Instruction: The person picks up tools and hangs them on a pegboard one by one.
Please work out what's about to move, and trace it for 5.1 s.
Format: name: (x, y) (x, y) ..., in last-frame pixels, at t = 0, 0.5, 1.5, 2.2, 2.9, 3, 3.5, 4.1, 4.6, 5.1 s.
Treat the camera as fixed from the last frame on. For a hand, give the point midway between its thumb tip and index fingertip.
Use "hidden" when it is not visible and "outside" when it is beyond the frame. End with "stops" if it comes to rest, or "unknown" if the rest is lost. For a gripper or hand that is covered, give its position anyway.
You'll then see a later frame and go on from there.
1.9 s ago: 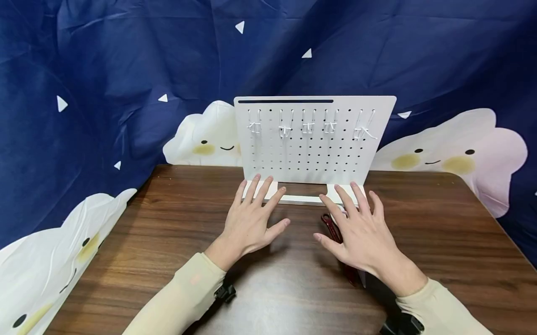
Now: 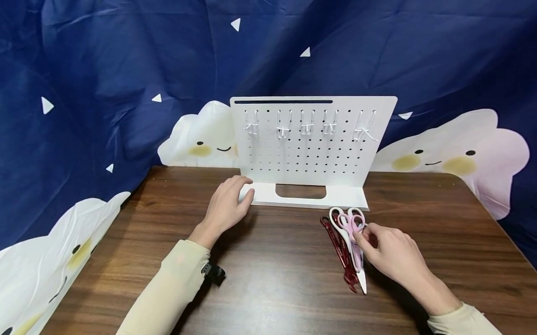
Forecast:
small pink scissors: (354, 231) (354, 231) (356, 232) (356, 229) (354, 223) (351, 221) (339, 211) (326, 200) (318, 193) (313, 188)
left hand: (259, 186) (249, 179) (244, 168) (250, 163) stops
right hand: (366, 239) (365, 245) (364, 249) (370, 242) (365, 237) (363, 235) (355, 220) (341, 210) (333, 203) (327, 197)

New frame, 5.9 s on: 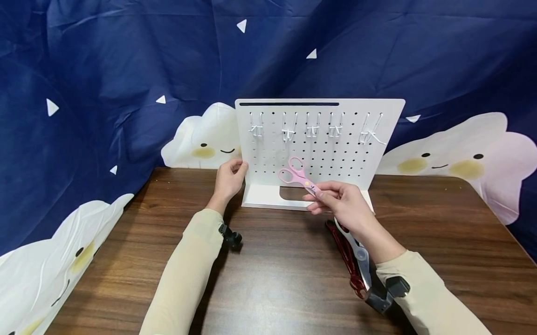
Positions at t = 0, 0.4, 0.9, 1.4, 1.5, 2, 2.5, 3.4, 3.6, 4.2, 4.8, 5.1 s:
small pink scissors: (305, 181) (298, 176) (287, 169) (275, 165) (273, 164) (265, 158) (262, 153) (262, 151) (263, 150) (261, 147) (256, 145) (256, 145)
right hand: (319, 190) (311, 184) (300, 177) (289, 174) (287, 172) (277, 167) (275, 160) (274, 160) (276, 161) (275, 160) (280, 165) (282, 165)

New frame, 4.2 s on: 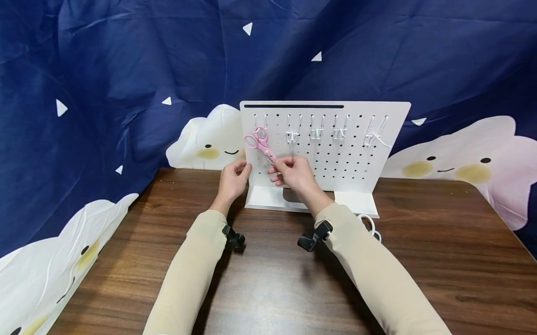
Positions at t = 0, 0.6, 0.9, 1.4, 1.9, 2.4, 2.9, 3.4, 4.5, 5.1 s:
right hand: (278, 162) (284, 167) (286, 167) (295, 170) (306, 181) (318, 190) (332, 199) (344, 210) (364, 232) (373, 246)

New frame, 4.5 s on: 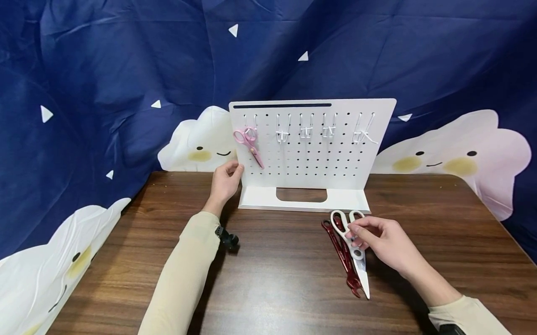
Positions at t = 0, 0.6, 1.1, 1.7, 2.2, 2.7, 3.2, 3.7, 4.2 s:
large white scissors: (356, 249) (356, 249) (356, 249) (361, 248) (364, 245) (365, 238) (361, 230) (355, 223) (348, 214)
right hand: (355, 227) (364, 241) (365, 250) (366, 252) (366, 249) (369, 242) (365, 235) (360, 226) (354, 216)

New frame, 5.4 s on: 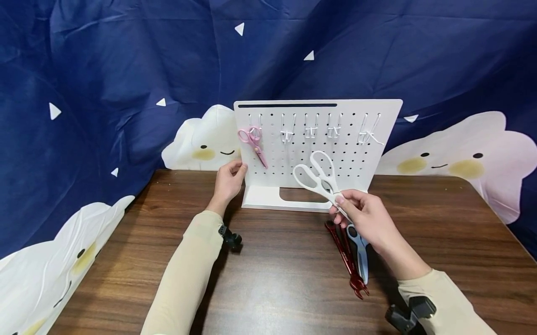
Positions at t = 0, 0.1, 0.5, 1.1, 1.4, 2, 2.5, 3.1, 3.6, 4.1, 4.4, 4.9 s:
large white scissors: (332, 195) (330, 194) (320, 187) (310, 180) (306, 178) (301, 180) (301, 177) (296, 171) (292, 167) (290, 164) stops
right hand: (340, 199) (337, 197) (329, 191) (319, 185) (315, 183) (311, 184) (309, 182) (307, 177) (304, 173) (300, 171) stops

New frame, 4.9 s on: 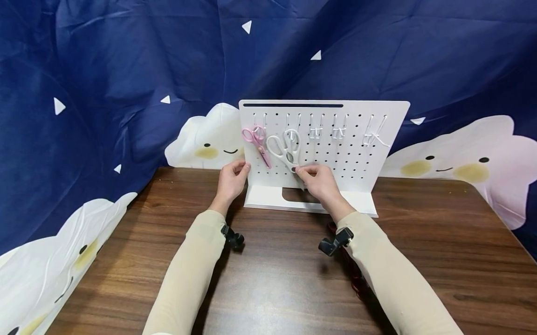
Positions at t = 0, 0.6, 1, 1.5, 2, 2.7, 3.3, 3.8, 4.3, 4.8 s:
right hand: (303, 171) (306, 170) (315, 171) (327, 180) (335, 189) (351, 206) (363, 219) (370, 234) (372, 249) (370, 254)

